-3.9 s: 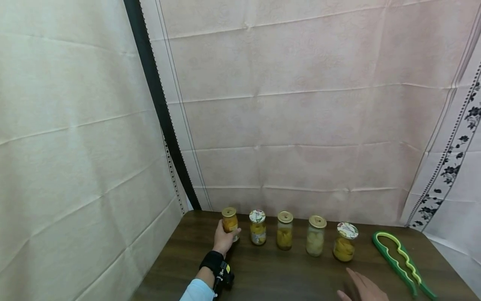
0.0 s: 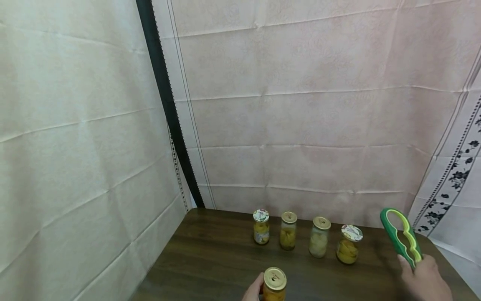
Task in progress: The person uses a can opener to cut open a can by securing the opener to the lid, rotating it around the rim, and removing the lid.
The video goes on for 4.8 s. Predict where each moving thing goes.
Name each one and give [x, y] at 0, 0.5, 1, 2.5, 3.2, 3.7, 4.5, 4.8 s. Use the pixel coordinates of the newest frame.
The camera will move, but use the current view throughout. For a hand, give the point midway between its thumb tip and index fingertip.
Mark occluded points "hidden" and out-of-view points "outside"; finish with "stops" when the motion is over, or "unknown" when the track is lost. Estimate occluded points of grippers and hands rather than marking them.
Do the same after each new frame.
glass jar of orange food: [274, 292] [273, 291] [272, 291] [284, 287] [284, 288] [284, 290] [284, 294] [285, 296]
gold jar lid with white underside: [275, 278] [274, 277] [273, 277] [285, 272] [291, 269] [290, 270] [291, 274] [291, 275]
green jar opener: hidden [376, 241] [360, 247] [309, 260] [290, 269] [289, 270] [290, 273] [290, 274]
left hand: [274, 291] [275, 289] [274, 288] [286, 286] [291, 284] [290, 282] [289, 289] [289, 289]

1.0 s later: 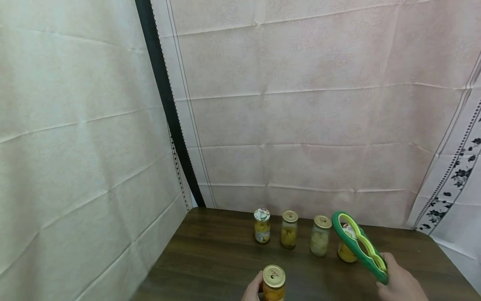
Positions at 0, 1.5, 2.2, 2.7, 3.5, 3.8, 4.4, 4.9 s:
glass jar of orange food: [274, 290] [285, 286] [286, 287] [285, 289] [286, 293] [286, 295] [285, 298] [280, 293]
gold jar lid with white underside: [274, 276] [286, 272] [292, 269] [291, 269] [293, 274] [292, 275] [291, 276] [297, 270]
green jar opener: [362, 246] [310, 260] [292, 268] [291, 269] [292, 273] [292, 274] [290, 276] [297, 270]
left hand: [275, 287] [287, 286] [292, 283] [292, 282] [291, 288] [290, 289] [289, 289] [282, 291]
right hand: [376, 273] [327, 272] [307, 272] [306, 277] [309, 278] [304, 281] [302, 282] [311, 277]

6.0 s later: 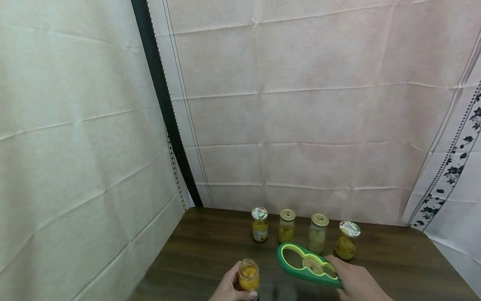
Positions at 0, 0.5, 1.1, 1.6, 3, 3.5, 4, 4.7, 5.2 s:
glass jar of orange food: [249, 278] [238, 266] [236, 253] [229, 231] [228, 222] stops
left hand: [255, 278] [243, 263] [238, 246] [231, 227] [229, 220] [226, 227] [232, 246] [254, 263] [296, 275]

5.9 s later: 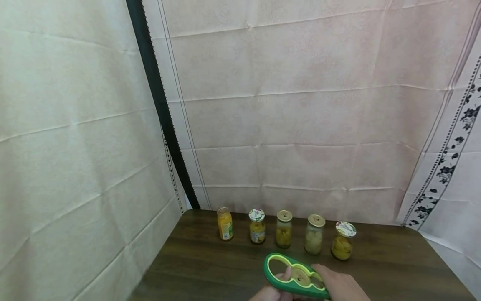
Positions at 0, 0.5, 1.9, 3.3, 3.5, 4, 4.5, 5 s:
gold jar lid with white underside: [300, 277] [298, 274] [233, 279] [217, 286] [218, 276] [221, 260] [223, 252] [223, 251]
green jar opener: [299, 277] [298, 274] hidden [312, 270] stops
left hand: [300, 273] [300, 274] [235, 277] [216, 291] [218, 281] [221, 262] [223, 255] [223, 254]

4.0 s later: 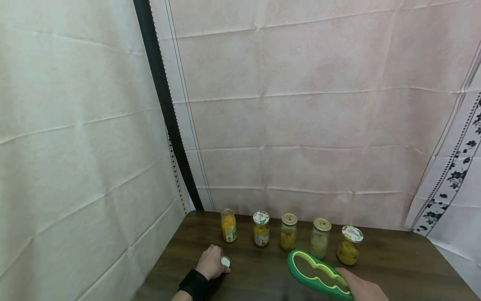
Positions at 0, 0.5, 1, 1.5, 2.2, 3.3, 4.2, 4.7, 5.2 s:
green jar opener: [322, 275] [321, 275] [321, 274] [320, 270] [318, 269] [319, 270] [318, 266] [318, 264] [320, 261]
left hand: [224, 265] [226, 258] [226, 257] [225, 257] [233, 273] [234, 279] [246, 277] [255, 245] [261, 228]

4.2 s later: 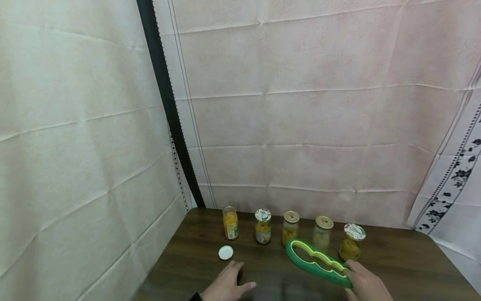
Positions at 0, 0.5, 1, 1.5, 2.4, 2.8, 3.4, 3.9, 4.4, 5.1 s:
green jar opener: [320, 264] [320, 262] [322, 259] [322, 260] [329, 261] [328, 258] [309, 256] [300, 255] [297, 260] [296, 261]
labeled glass jar with patterned white lid: [263, 227] [263, 227] [263, 227] [263, 226] [262, 227] [265, 234] [285, 265] [290, 271] stops
left hand: [248, 274] [256, 242] [263, 225] [265, 226] [263, 226] [264, 232] [288, 267] [293, 271] [297, 275] [295, 276]
right hand: [341, 285] [343, 283] [344, 282] [343, 282] [349, 282] [347, 282] [334, 274] [327, 272] [324, 274] [321, 279]

